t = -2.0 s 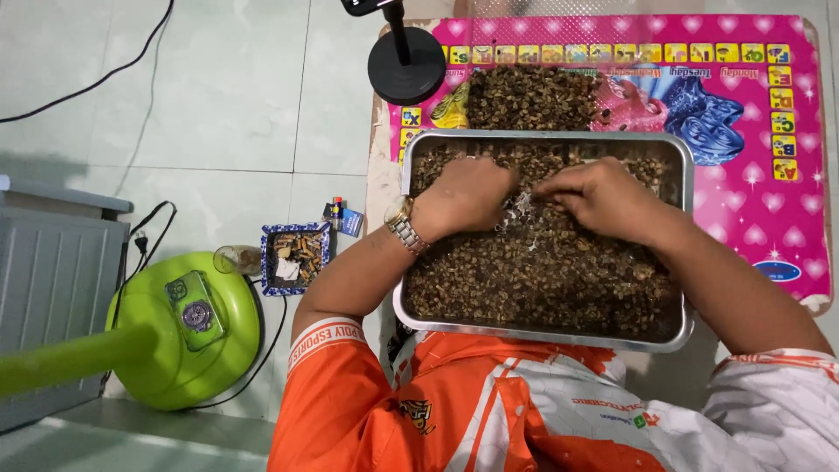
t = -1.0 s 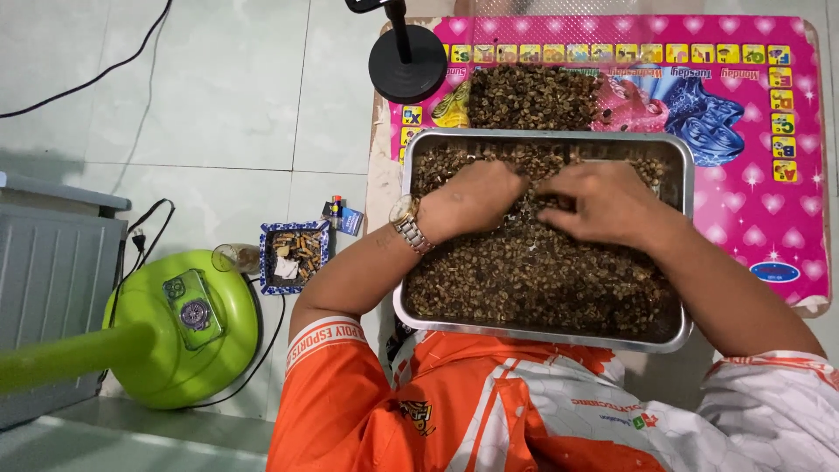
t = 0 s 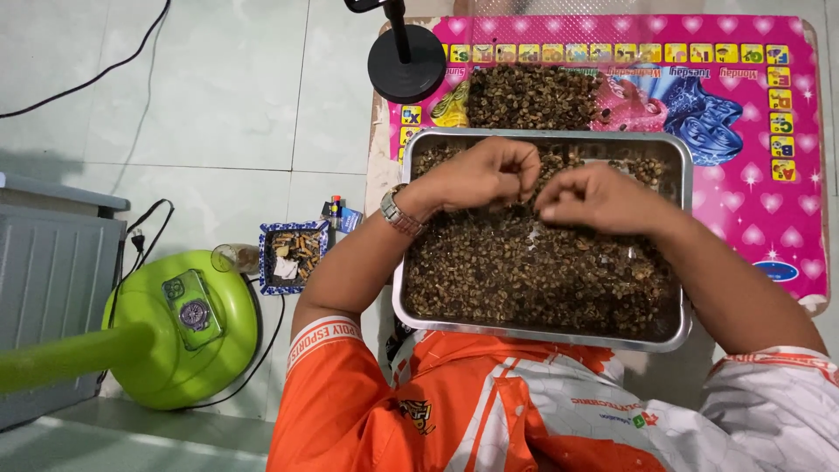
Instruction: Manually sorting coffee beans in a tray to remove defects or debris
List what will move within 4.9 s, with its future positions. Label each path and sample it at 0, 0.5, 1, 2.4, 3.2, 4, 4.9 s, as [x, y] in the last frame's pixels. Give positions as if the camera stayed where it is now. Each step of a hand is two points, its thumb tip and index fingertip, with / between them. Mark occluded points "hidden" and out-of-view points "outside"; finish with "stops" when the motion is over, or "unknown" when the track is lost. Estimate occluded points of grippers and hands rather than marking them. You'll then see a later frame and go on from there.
left hand: [521, 186]/[528, 188] [490, 255]/[491, 239] [534, 224]/[526, 226] [526, 182]/[524, 194] [531, 208]/[510, 212] [559, 154]/[571, 158] [503, 217]/[506, 222]
right hand: [553, 214]/[545, 209] [541, 228]/[530, 222] [562, 204]/[560, 219] [553, 201]/[562, 218] [589, 105]/[581, 93] [571, 124]/[533, 131] [541, 253]/[546, 239]

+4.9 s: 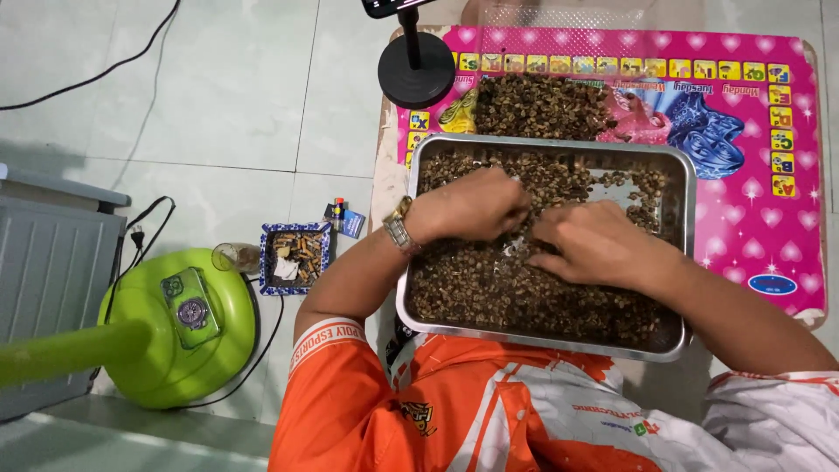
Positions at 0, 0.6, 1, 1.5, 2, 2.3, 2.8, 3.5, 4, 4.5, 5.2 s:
left hand: [503, 221]/[507, 226] [554, 218]/[557, 213] [505, 234]/[503, 217] [497, 224]/[498, 225] [486, 224]/[485, 218] [486, 247]/[490, 235] [500, 256]/[502, 256] [530, 215]/[528, 208] [493, 250]/[492, 226] [487, 238]/[485, 233] [496, 247]/[499, 250]
right hand: [540, 258]/[545, 244] [547, 188]/[533, 210] [584, 100]/[579, 114] [533, 252]/[536, 230] [530, 252]/[521, 245] [551, 234]/[550, 240] [548, 199]/[542, 220] [568, 127]/[576, 156] [561, 182]/[558, 159] [519, 276]/[523, 267] [564, 263]/[567, 263]

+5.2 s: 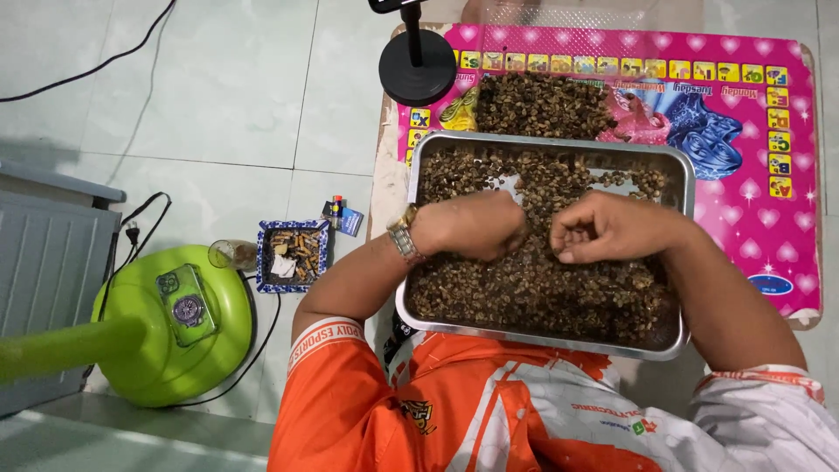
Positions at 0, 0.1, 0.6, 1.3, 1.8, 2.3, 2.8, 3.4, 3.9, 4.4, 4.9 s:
left hand: [496, 244]/[499, 247] [509, 236]/[510, 238] [542, 212]/[550, 203] [542, 213]/[541, 208] [500, 247]/[498, 227] [492, 246]/[492, 233] [508, 238]/[502, 235] [543, 223]/[550, 221] [537, 211]/[540, 208] [539, 198]/[535, 189] [494, 237]/[503, 224]
right hand: [562, 261]/[566, 261] [561, 260]/[568, 260] [537, 227]/[553, 241] [581, 137]/[577, 148] [574, 190]/[567, 165] [527, 276]/[525, 271] [542, 242]/[538, 244] [537, 188]/[524, 210] [539, 190]/[530, 213] [582, 103]/[580, 125] [581, 118]/[562, 90]

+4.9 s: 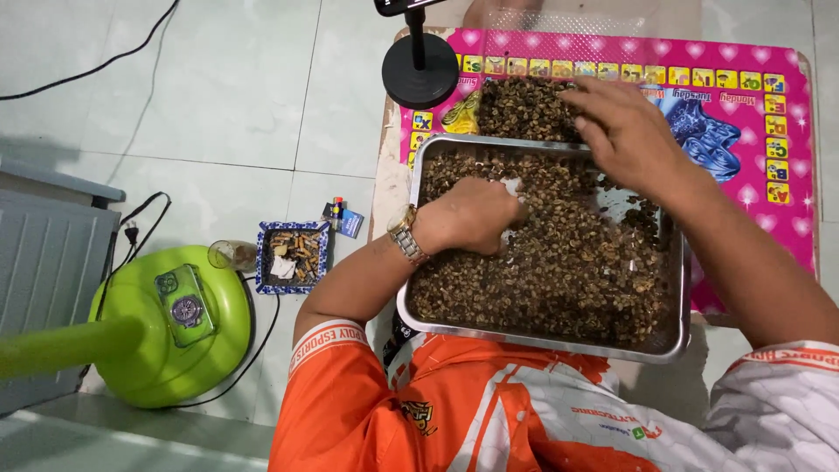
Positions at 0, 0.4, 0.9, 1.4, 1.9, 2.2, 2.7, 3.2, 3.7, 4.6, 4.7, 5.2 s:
left hand: [494, 239]/[503, 226] [484, 244]/[490, 239] [485, 232]/[487, 229] [493, 260]/[495, 249] [505, 242]/[513, 244] [485, 231]/[495, 203] [510, 225]/[520, 226] [525, 218]/[537, 219] [552, 215]/[562, 213] [541, 202]/[543, 194] stops
right hand: [581, 122]/[562, 94] [535, 222]/[541, 215] [512, 271]/[510, 267] [549, 196]/[546, 211] [533, 228]/[529, 226] [524, 230]/[523, 221] [524, 242]/[528, 226] [537, 215]/[530, 219] [541, 206]/[520, 220] [552, 195]/[530, 211] [549, 196]/[527, 207] [551, 205]/[533, 200]

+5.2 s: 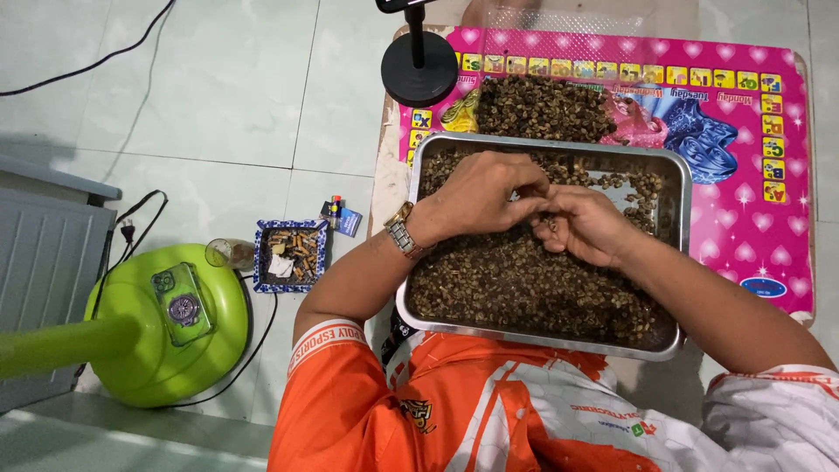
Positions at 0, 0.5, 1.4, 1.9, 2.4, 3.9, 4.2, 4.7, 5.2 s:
left hand: [539, 207]/[538, 195] [536, 215]/[538, 206] [491, 229]/[497, 217] [507, 233]/[508, 230] [511, 194]/[517, 202] [509, 212]/[501, 219] [505, 221]/[501, 224] [489, 245]/[484, 237] [490, 249]/[489, 236]
right hand: [549, 206]/[531, 201] [543, 193]/[529, 200] [555, 155]/[550, 128] [526, 243]/[530, 232] [556, 188]/[548, 199] [548, 208]/[541, 209] [534, 214]/[533, 223] [529, 243]/[528, 225] [526, 244]/[520, 232]

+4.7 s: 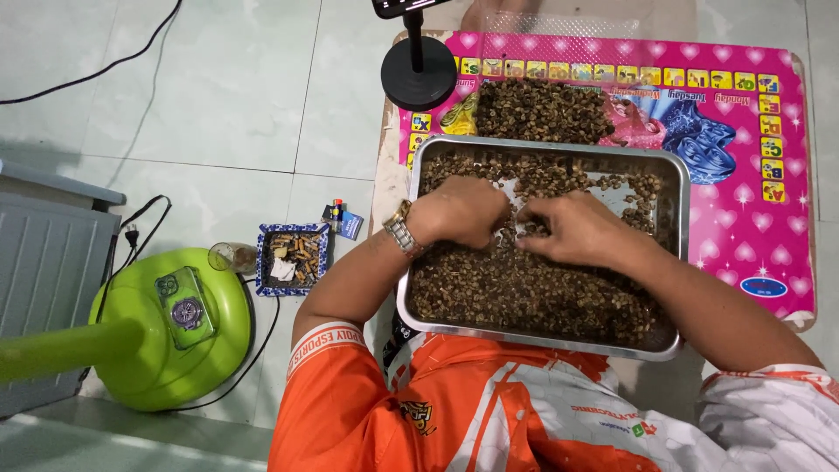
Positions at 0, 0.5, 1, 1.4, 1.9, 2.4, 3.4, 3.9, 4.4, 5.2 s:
left hand: [488, 245]/[483, 237] [489, 249]/[488, 236] [490, 244]/[488, 239] [497, 243]/[495, 243] [527, 206]/[531, 206] [552, 241]/[561, 232] [490, 243]/[490, 235] [489, 239]/[486, 228] stops
right hand: [528, 243]/[527, 225] [525, 244]/[519, 232] [545, 210]/[547, 211] [549, 221]/[548, 218] [545, 194]/[527, 202] [543, 194]/[530, 213] [525, 257]/[523, 241] [522, 252]/[516, 245] [523, 239]/[524, 237] [524, 236]/[531, 232]

